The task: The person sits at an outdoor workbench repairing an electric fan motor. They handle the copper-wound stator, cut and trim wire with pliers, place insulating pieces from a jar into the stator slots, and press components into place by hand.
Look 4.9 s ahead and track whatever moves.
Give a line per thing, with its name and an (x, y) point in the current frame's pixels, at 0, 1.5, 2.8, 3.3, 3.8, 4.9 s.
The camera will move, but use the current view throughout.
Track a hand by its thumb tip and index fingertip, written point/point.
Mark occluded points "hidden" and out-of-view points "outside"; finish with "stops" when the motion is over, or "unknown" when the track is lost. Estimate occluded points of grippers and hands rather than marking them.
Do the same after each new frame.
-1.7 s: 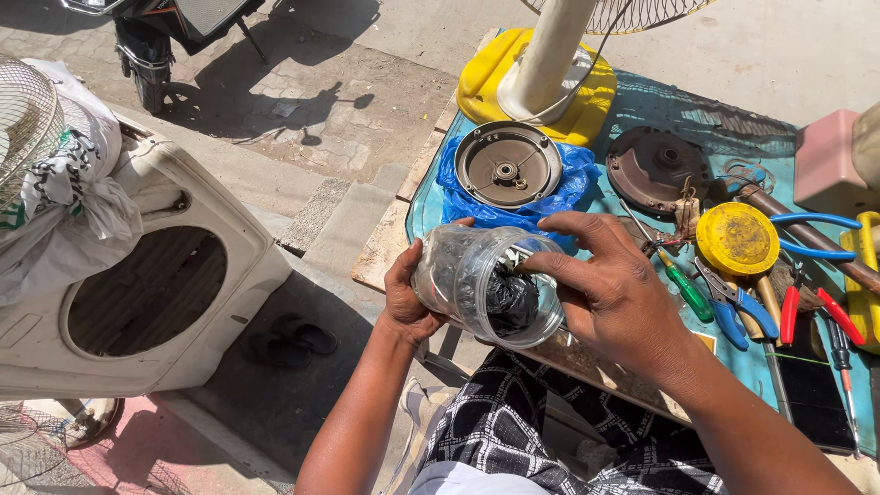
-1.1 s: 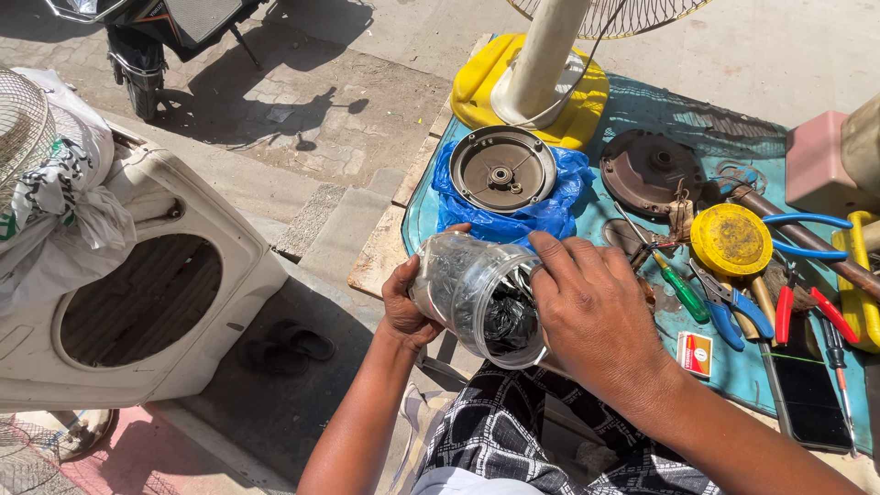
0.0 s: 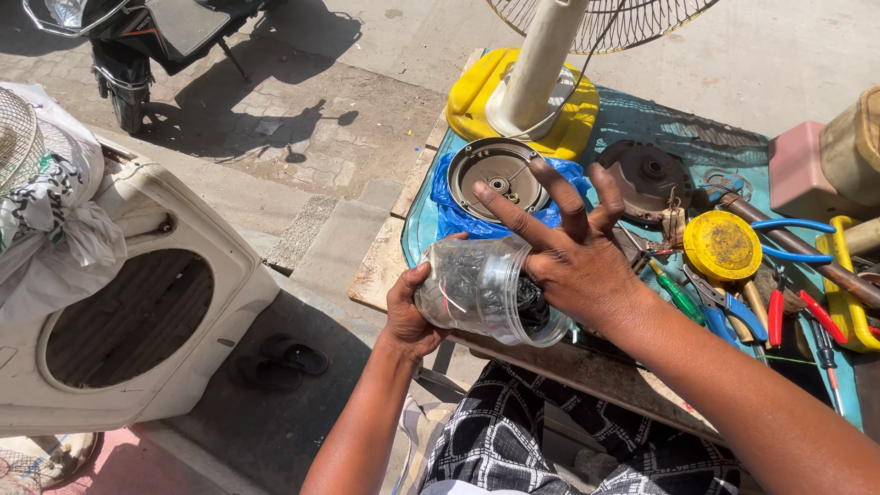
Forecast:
clear plastic jar of insulating pieces: (488, 290) (466, 301) (454, 262) (449, 277) (459, 261) (447, 246)
long white insulating sleeve: hidden hidden hidden (450, 198) (470, 189) (528, 202)
left hand: (425, 263)/(465, 236) (405, 288)/(445, 231) (419, 221)/(431, 200) (463, 223)/(456, 201) (454, 232)/(455, 219) (493, 229)/(493, 183)
right hand: (525, 258)/(509, 251) (480, 324)/(463, 267) (475, 232)/(469, 208) (464, 202)/(460, 191) (491, 121)/(497, 118) (584, 166)/(599, 146)

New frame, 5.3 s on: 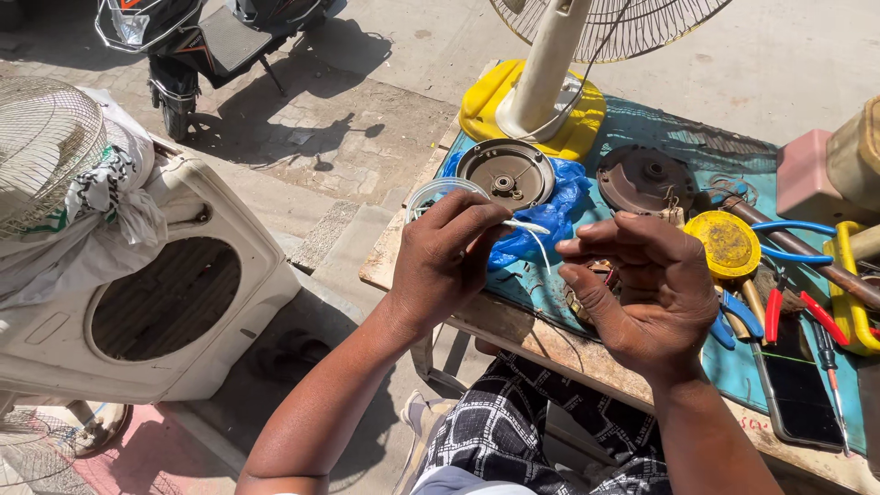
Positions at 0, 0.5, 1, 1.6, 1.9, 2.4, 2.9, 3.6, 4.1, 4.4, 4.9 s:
long white insulating sleeve: (520, 224) (467, 242) (438, 248) (462, 252) (462, 244) (427, 254) (423, 270) (440, 264) (440, 289) (448, 289) (461, 278)
red-handled wire cutters: (792, 307) (792, 307) (786, 302) (805, 352) (818, 386) (625, 351) (469, 336) (482, 333) (457, 345) stops
left hand: (504, 231)/(508, 211) (467, 268)/(474, 248) (436, 259)/(435, 242) (433, 247)/(450, 211) (452, 260)/(466, 229) (434, 261)/(441, 242) (418, 287)/(420, 274) (447, 307)/(434, 288) (404, 314)/(413, 305) (413, 324)/(421, 313) (419, 322)/(427, 318)
right hand: (573, 279)/(619, 228) outside (745, 329)/(813, 293) (766, 316)/(808, 302) (793, 390)/(789, 334) (611, 410)/(603, 330) (492, 382)/(447, 331) (498, 385)/(462, 319) (472, 386)/(450, 338) (472, 388)/(456, 347) (452, 381)/(445, 374)

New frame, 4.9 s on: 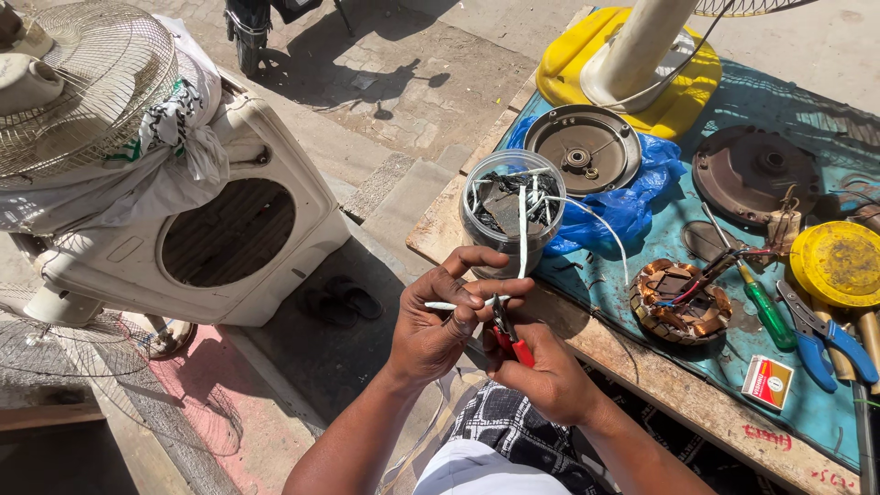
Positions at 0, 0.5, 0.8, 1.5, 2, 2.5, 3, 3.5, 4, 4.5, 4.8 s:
long white insulating sleeve: (523, 268) (524, 268) (521, 264) (520, 250) (523, 195) stops
short white sleeve piece: hidden hidden hidden (421, 337) (474, 389) (644, 434) (707, 437) (712, 417) (722, 428) (684, 420) (689, 425)
red-handled wire cutters: (509, 338) (502, 338) (503, 347) (506, 359) outside outside outside outside outside outside outside
left hand: (469, 309)/(478, 304) (465, 318)/(478, 318) (460, 318)/(473, 317) (449, 344)/(452, 343) (481, 374)/(494, 355) (635, 435)/(643, 427) (694, 451)/(704, 436) (690, 426)/(696, 412) (705, 433)/(706, 421) (666, 429)/(665, 424) (663, 438)/(680, 443)
right hand: (494, 368)/(487, 358) (482, 363)/(481, 358) (502, 385)/(478, 354) (507, 401)/(485, 364) outside outside (718, 450)/(709, 429) (744, 424)/(725, 411) (726, 436)/(723, 418) outside outside

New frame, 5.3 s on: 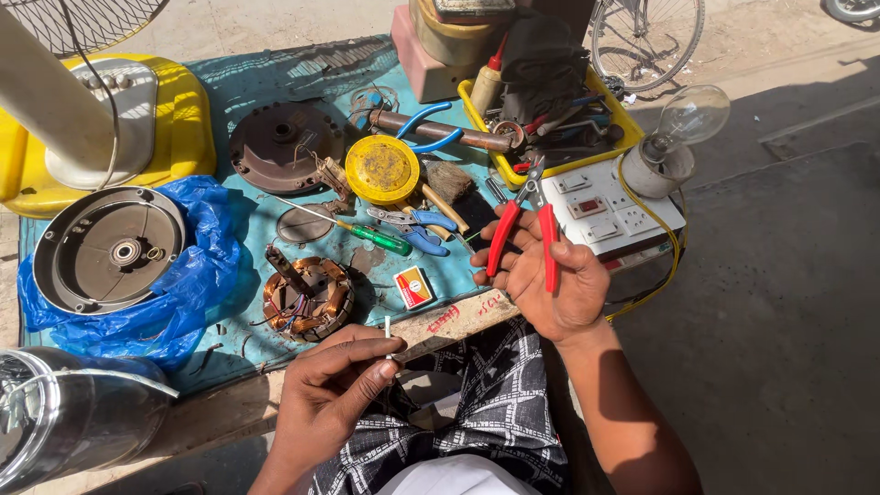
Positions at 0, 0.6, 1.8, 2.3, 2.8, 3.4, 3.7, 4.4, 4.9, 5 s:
short white sleeve piece: (388, 334) (393, 362) (415, 384) (412, 369) (410, 374) (414, 373) (415, 369) (409, 369) (409, 351) (400, 338)
red-handled wire cutters: (528, 223) (455, 384) (451, 406) (447, 402) (446, 405) (446, 399) (446, 398) (438, 398) (447, 393) (455, 396)
left hand: (392, 371)/(398, 344) (384, 408)/(404, 358) (392, 428)/(422, 383) (390, 414)/(416, 368) (385, 411)/(412, 365) (381, 412)/(414, 365) (389, 404)/(418, 363) (384, 404)/(412, 364) (379, 413)/(412, 335) (385, 396)/(403, 313)
right hand: (557, 249)/(502, 214) (484, 411)/(441, 354) (468, 424)/(448, 399) (467, 420)/(437, 372) (466, 431)/(424, 380) (456, 418)/(428, 386) (460, 420)/(429, 376) (452, 415)/(415, 376) (462, 420)/(424, 377) (471, 421)/(431, 368)

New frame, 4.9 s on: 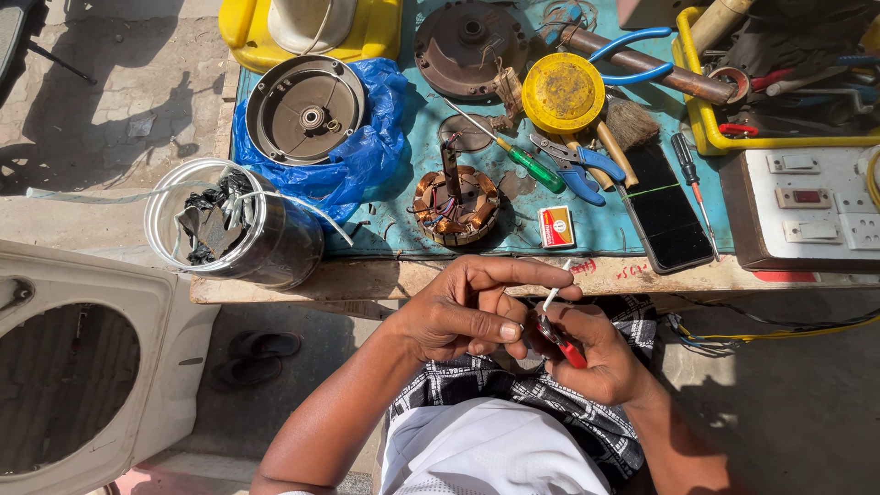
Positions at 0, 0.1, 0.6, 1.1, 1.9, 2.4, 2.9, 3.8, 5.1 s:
short white sleeve piece: (555, 286) (552, 270) outside (594, 289) (507, 300) (464, 184) (511, 216) (541, 232) (539, 229)
red-handled wire cutters: (561, 342) (573, 348) (674, 360) (680, 257) (630, 126) stops
left hand: (512, 333)/(560, 273) (523, 319)/(560, 248) (857, 74)/outside (588, 304)/(585, 288) (487, 305)/(492, 293) (458, 234)/(419, 188) (446, 226)/(446, 187) (472, 244)/(493, 219) (476, 249)/(495, 221)
right hand: (560, 374)/(537, 320) (572, 378)/(549, 314) (641, 393)/(643, 331) (659, 279)/(690, 225) (512, 310)/(503, 286) (494, 217)/(457, 191) (525, 232)/(508, 212) (545, 235)/(547, 221) (543, 234)/(545, 218)

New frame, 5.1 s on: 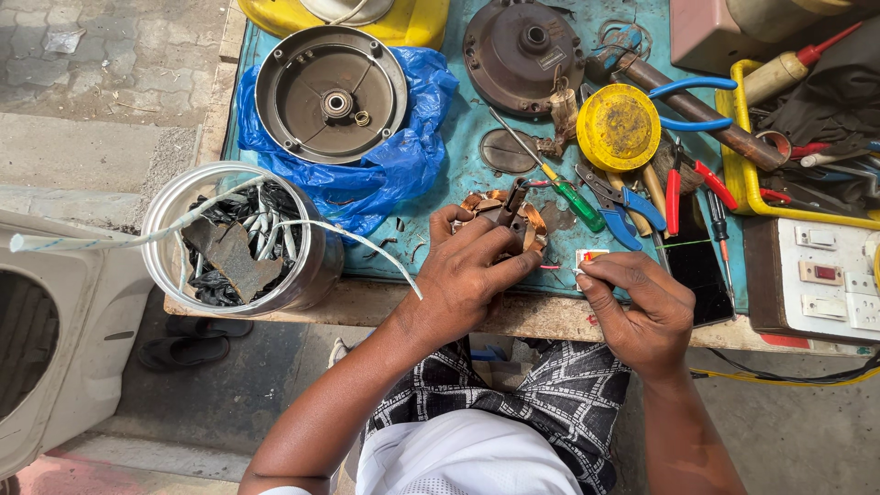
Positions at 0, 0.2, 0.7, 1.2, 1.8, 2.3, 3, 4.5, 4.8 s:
short white sleeve piece: (579, 272) (579, 272) (572, 271) (567, 258) (531, 242) (513, 242) (514, 247) hidden hidden
left hand: (506, 282)/(536, 258) (506, 282)/(536, 258) (511, 281)/(535, 261) (517, 269)/(534, 247) (506, 251)/(516, 212) (498, 237)/(501, 204) (507, 259)/(514, 241) (514, 252)/(523, 242) (511, 255)/(521, 246)
right hand: (581, 277)/(589, 263) (582, 277)/(589, 263) (575, 277)/(578, 263) (551, 271)/(561, 250) (544, 248)/(549, 233) (531, 256)/(527, 233) (543, 248)/(537, 233) (532, 250)/(536, 246) (531, 256)/(534, 251)

